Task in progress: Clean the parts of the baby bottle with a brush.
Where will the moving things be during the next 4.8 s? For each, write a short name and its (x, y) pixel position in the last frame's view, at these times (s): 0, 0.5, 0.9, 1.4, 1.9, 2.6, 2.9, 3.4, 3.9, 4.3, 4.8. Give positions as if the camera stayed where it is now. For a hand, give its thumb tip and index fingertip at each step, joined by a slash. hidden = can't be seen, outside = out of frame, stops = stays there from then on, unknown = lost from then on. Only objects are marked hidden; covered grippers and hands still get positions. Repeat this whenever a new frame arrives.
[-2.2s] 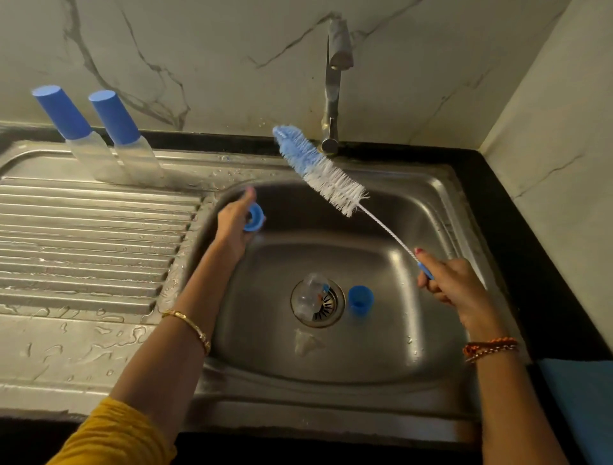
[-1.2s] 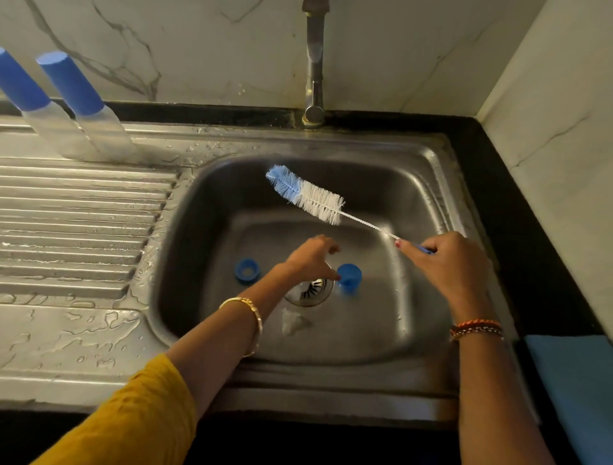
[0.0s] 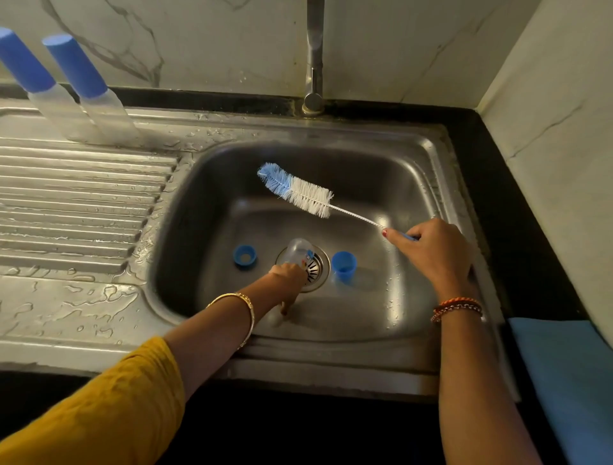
blue and white bottle brush: (314, 198) (320, 163) (317, 142) (306, 157) (295, 164) (276, 157) (241, 159) (274, 140) (264, 151) (280, 159) (275, 152)
clear bottle nipple: (293, 269) (302, 224) (225, 140) (199, 111) (187, 94) (180, 86) (160, 61) (166, 67) (168, 67) (179, 82) (175, 79)
left hand: (288, 311)/(292, 284) (305, 218)/(306, 214) (230, 126)/(227, 114) (211, 117)/(204, 105) (198, 100)/(202, 87) (177, 64)/(194, 69) (182, 43)/(186, 49) (162, 44)/(174, 59) (185, 49)/(178, 61) (177, 75)/(192, 75) (171, 65)/(180, 63)
right hand: (384, 225)/(415, 253) (393, 211)/(421, 247) (390, 204)/(409, 241) (386, 209)/(401, 232) (386, 210)/(403, 228) (357, 205)/(383, 241) (317, 229)/(340, 264) (358, 202)/(360, 213) (329, 229)/(339, 251) (353, 221)/(346, 236) (344, 223)/(348, 244)

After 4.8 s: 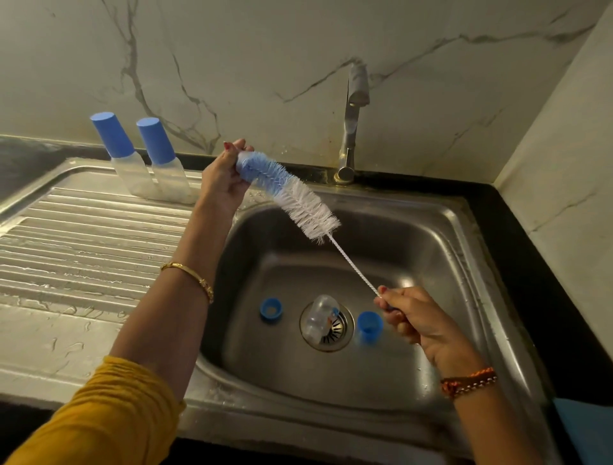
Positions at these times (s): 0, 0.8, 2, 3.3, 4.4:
blue and white bottle brush: (316, 218) (374, 221) (353, 251) (363, 225) (324, 243)
clear bottle nipple: (240, 157) (226, 183) (296, 346) stops
translucent blue bottle cap: (370, 324) (370, 324) (370, 324) (324, 238) (275, 180)
left hand: (236, 145)/(245, 144) (218, 163)/(222, 171) (308, 330)/(293, 321) (329, 250)/(315, 224) (265, 174)/(272, 162)
right hand: (376, 285)/(381, 307) (433, 287)/(428, 310) (416, 291)/(421, 313) (420, 277)/(428, 302) (372, 297)/(383, 326)

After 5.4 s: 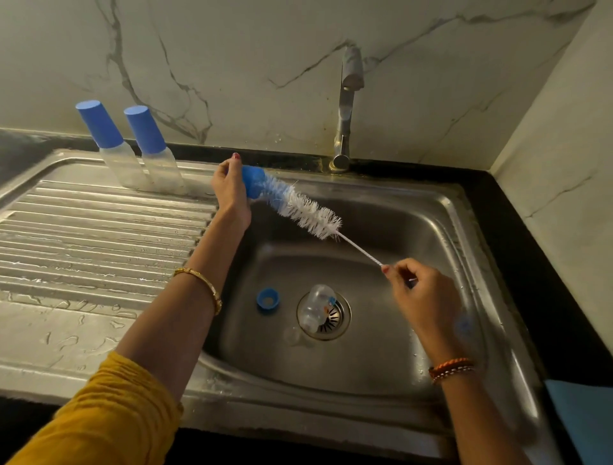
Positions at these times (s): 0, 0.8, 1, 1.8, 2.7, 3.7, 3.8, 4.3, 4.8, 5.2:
blue and white bottle brush: (321, 221) (330, 221) (335, 221) (317, 235) (324, 224) (327, 227) (323, 229) (322, 233) (363, 232) (365, 243)
translucent blue bottle cap: (252, 182) (264, 182) (268, 192) (257, 186) (253, 187) (259, 182) (258, 186) (256, 176) (304, 239) (348, 325)
left hand: (239, 160)/(242, 163) (266, 160)/(261, 160) (269, 169)/(267, 171) (263, 167)/(256, 167) (250, 162)/(246, 164) (259, 159)/(252, 159) (257, 161)/(251, 164) (257, 156)/(246, 154) (319, 222)/(295, 220) (379, 316)/(357, 314)
right hand: (383, 265)/(391, 277) (406, 261)/(407, 263) (404, 261)/(396, 277) (376, 276)/(379, 296) (388, 264)/(394, 283) (386, 273)/(383, 295) (382, 272)/(383, 293) (384, 277)/(398, 300) (420, 272)/(424, 301) (426, 277)/(434, 303)

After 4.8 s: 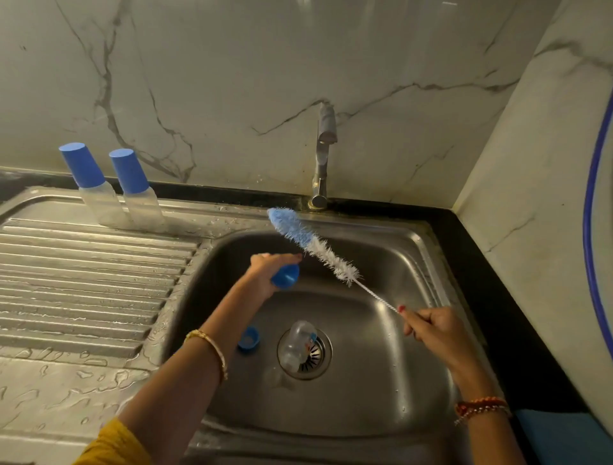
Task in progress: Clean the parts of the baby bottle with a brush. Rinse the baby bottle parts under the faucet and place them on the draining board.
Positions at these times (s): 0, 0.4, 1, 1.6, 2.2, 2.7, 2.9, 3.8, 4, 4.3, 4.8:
blue and white bottle brush: (341, 268) (342, 279) (334, 290) (340, 286) (450, 238) (452, 244) (454, 245) (460, 245) stops
translucent blue bottle cap: (284, 275) (329, 363) (328, 375) (318, 350) stops
small clear baby bottle: (298, 345) (298, 345) (298, 345) (298, 345) (299, 343) (303, 344) (300, 345) (296, 351) (299, 352) (298, 282) (296, 248)
left hand: (299, 259)/(276, 257) (360, 352)/(338, 350) (352, 382)/(339, 354) (306, 342)/(301, 323) (306, 346)/(303, 314) (299, 357)/(311, 327) (296, 349)/(312, 330) (284, 342)/(318, 340) (293, 357)/(318, 334) (299, 277)/(293, 268) (306, 247)/(296, 230)
right hand: (396, 307)/(401, 335) (401, 311)/(410, 336) (393, 313)/(407, 332) (403, 314)/(413, 330) (495, 315)/(484, 332) (494, 313)/(495, 298) (494, 316)/(497, 301) (416, 267)/(415, 256) (389, 252)/(386, 243) (354, 213)/(352, 211) (319, 185)/(313, 192)

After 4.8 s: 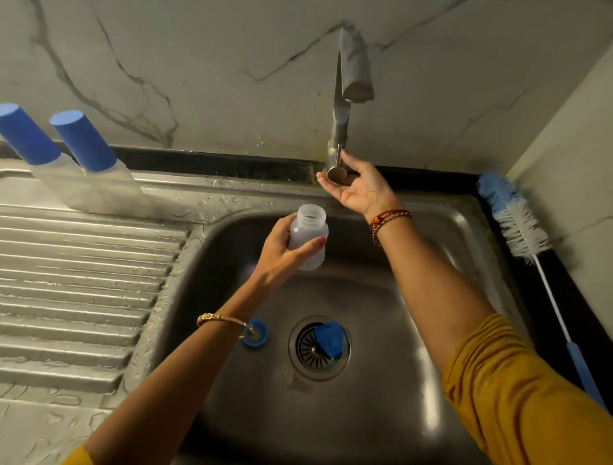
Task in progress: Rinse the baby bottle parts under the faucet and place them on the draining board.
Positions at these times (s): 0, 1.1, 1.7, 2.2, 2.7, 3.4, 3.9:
small clear baby bottle: (308, 238) (311, 238) (311, 237) (310, 240) (329, 235) (321, 230) (314, 223)
left hand: (321, 240)/(308, 214) (325, 241)/(307, 212) (325, 239)/(308, 212) (325, 241)/(308, 215) (326, 214)/(331, 218) (336, 207)/(350, 226) (313, 211)/(333, 219)
right hand: (337, 152)/(329, 161) (334, 164)/(327, 170) (332, 162)/(328, 163) (331, 162)/(328, 162) (326, 189)/(322, 200) (305, 217)/(298, 198) (301, 218)/(321, 191)

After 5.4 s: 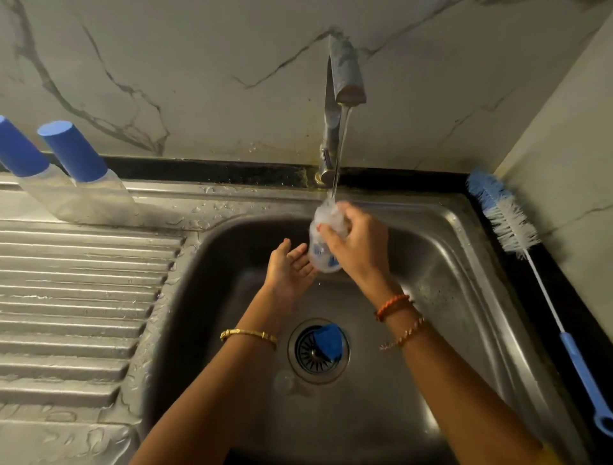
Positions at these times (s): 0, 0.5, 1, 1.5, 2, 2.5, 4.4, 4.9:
small clear baby bottle: (328, 238) (356, 227) (312, 228) (322, 234) (327, 225) (327, 232) hidden (342, 221)
left hand: (293, 239)/(314, 245) (363, 223)/(361, 199) (307, 219)/(327, 233) (298, 223)/(317, 236) (290, 240)/(306, 246) (289, 240)/(313, 248) unknown
right hand: (323, 213)/(338, 195) (360, 222)/(352, 221) (294, 194)/(300, 189) (298, 218)/(321, 200) stops

